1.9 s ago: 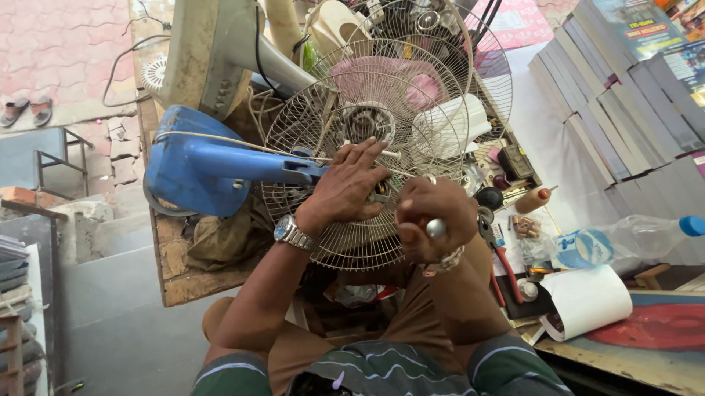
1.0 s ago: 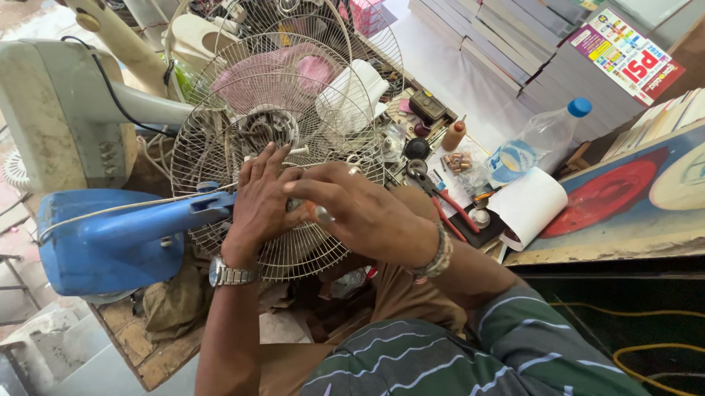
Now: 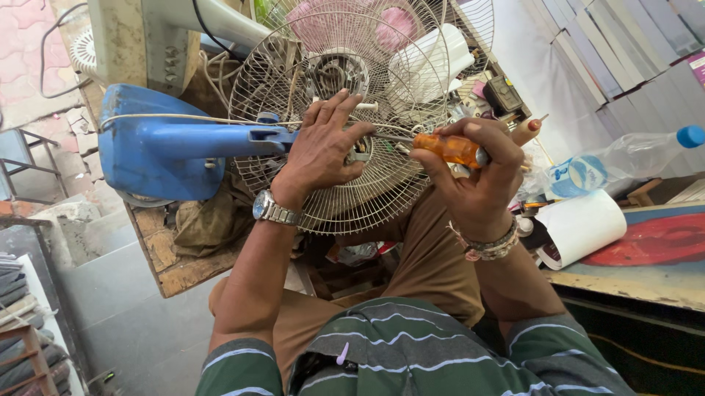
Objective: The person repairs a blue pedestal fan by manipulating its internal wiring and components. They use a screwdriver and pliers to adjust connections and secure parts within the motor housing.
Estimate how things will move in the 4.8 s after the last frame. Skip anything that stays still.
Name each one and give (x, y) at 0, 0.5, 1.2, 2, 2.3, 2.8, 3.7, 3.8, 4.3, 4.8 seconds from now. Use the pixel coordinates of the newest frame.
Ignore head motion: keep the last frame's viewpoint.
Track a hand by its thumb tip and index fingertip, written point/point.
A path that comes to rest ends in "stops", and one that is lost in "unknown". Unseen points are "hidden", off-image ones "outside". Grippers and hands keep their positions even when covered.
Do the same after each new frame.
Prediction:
orange-handled screwdriver: (427, 144) (423, 155) hidden hidden (397, 190) (398, 172) (405, 148) (404, 147) (398, 149) (403, 176)
right hand: (412, 158)/(469, 133) (396, 172)/(443, 149) (393, 202)/(373, 203) (384, 182)/(368, 180) (375, 203)/(373, 194) (389, 181)/(381, 170) (472, 158)/(443, 154) (475, 155)/(446, 149) (456, 170)/(427, 162) (382, 190)/(379, 182)

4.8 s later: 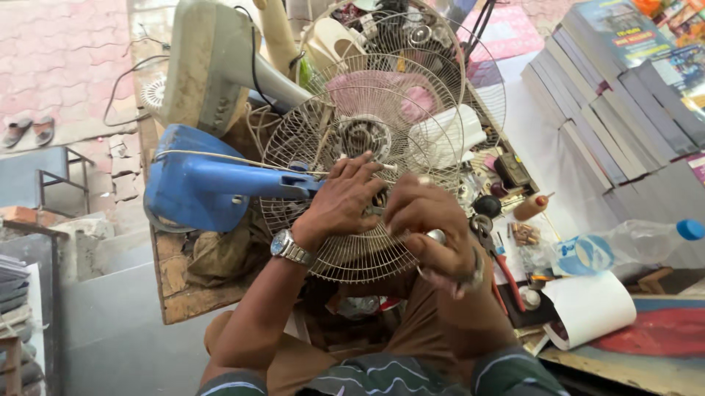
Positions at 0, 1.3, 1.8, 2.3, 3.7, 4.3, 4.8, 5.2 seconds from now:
orange-handled screwdriver: (425, 228) (417, 201) (423, 207) (408, 197) (426, 206) (442, 224) (424, 205) (426, 231)
right hand: (408, 237)/(403, 230) (468, 215)/(443, 213) (445, 228)/(427, 229) (449, 200)/(430, 192) (427, 226)/(408, 224) (430, 244)/(428, 248) (450, 218)/(422, 205) (418, 243)/(404, 223)

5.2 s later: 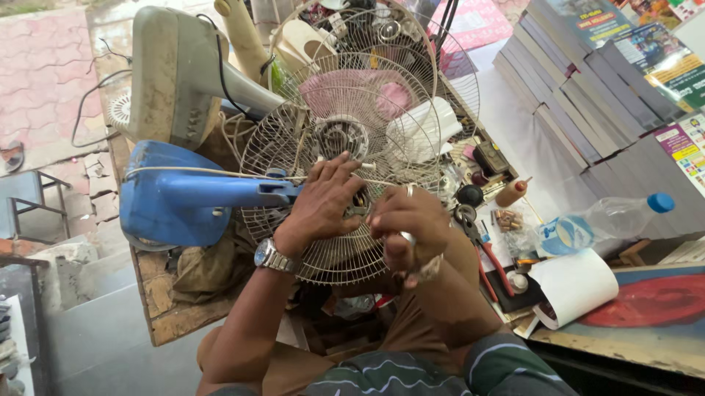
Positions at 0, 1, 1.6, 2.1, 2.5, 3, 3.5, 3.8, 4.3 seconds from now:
orange-handled screwdriver: (397, 228) (400, 196) (394, 196) (409, 193) (409, 198) (406, 197) (398, 224) (397, 199) (395, 211)
right hand: (388, 241)/(376, 222) (463, 214)/(435, 200) (437, 205)/(420, 192) (452, 220)/(428, 204) (480, 208)/(455, 196) (461, 210)/(443, 198) (383, 237)/(388, 237) (412, 208)/(407, 199) (406, 221)/(394, 211)

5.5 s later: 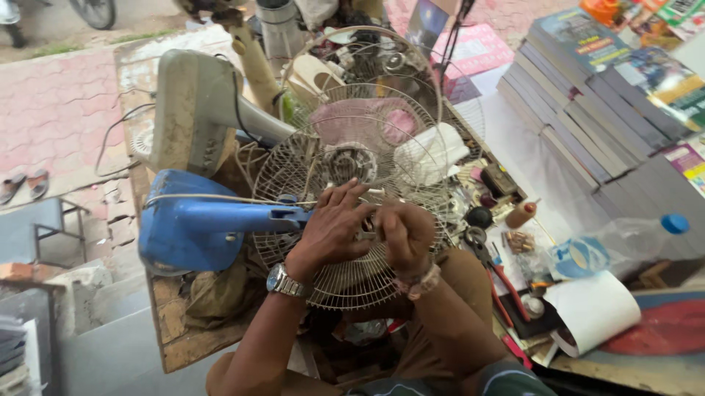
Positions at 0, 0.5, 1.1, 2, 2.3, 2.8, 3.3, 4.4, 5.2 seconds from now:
left hand: (369, 239)/(374, 201) (363, 223)/(375, 182) (364, 225)/(374, 192) stops
right hand: (388, 209)/(377, 215) (480, 218)/(448, 212) (450, 208)/(433, 198) (401, 224)/(393, 232) (428, 199)/(407, 187) (466, 232)/(447, 216) (455, 221)/(439, 211) (405, 216)/(434, 184) (406, 221)/(420, 202)

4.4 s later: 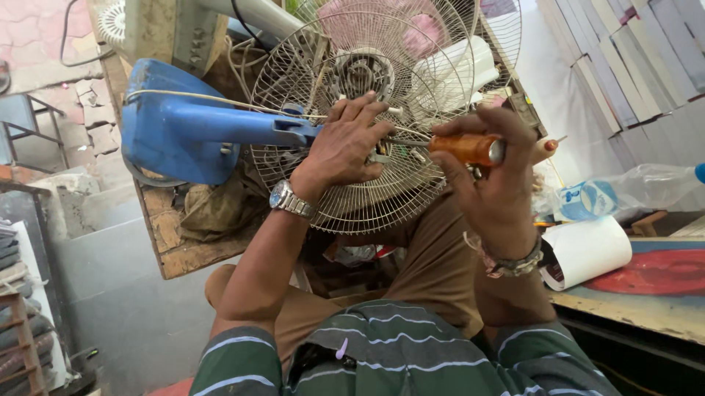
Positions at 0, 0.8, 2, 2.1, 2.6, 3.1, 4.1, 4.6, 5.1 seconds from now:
orange-handled screwdriver: (443, 146) (441, 154) (453, 149) (449, 151) (432, 164) (438, 190) (445, 183) (442, 156) (436, 153)
right hand: (438, 159)/(483, 122) (440, 164)/(467, 142) (513, 177)/(507, 153) (505, 175)/(497, 154) (466, 202)/(460, 172) (428, 204)/(419, 186) (435, 195)/(425, 174) (495, 176)/(473, 162) (475, 170)/(453, 162)

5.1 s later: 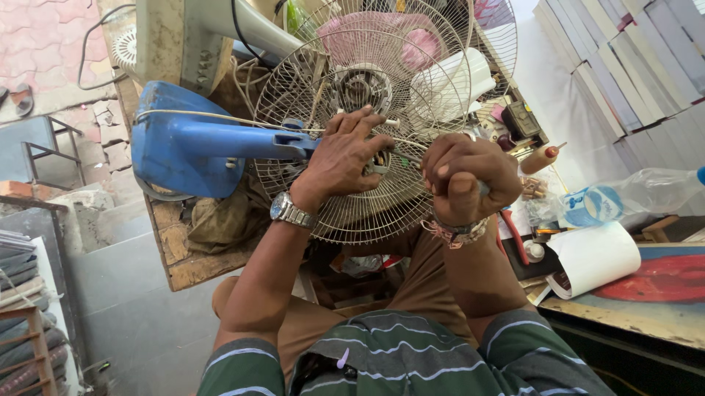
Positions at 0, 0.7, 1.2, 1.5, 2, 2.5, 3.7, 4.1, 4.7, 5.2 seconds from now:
orange-handled screwdriver: (427, 166) (408, 179) (415, 197) (413, 202) (409, 209) (408, 207) (430, 186) (409, 197) (415, 194) (420, 178)
left hand: (379, 180)/(391, 148) (380, 184)/(389, 154) (386, 192)/(389, 149) (381, 186)/(389, 154) (381, 187)/(387, 152) (391, 193)/(392, 149) (381, 181)/(393, 147) (381, 174)/(393, 142) (378, 189)/(386, 150) (379, 186)/(388, 151)
right hand: (464, 182)/(445, 174) (424, 193)/(411, 177) (400, 206)/(388, 209) (414, 173)/(398, 180) (393, 211)/(389, 203) (387, 194)/(390, 189) (425, 218)/(417, 213) (397, 230)/(399, 227) (412, 210)/(411, 212) (428, 191)/(413, 195)

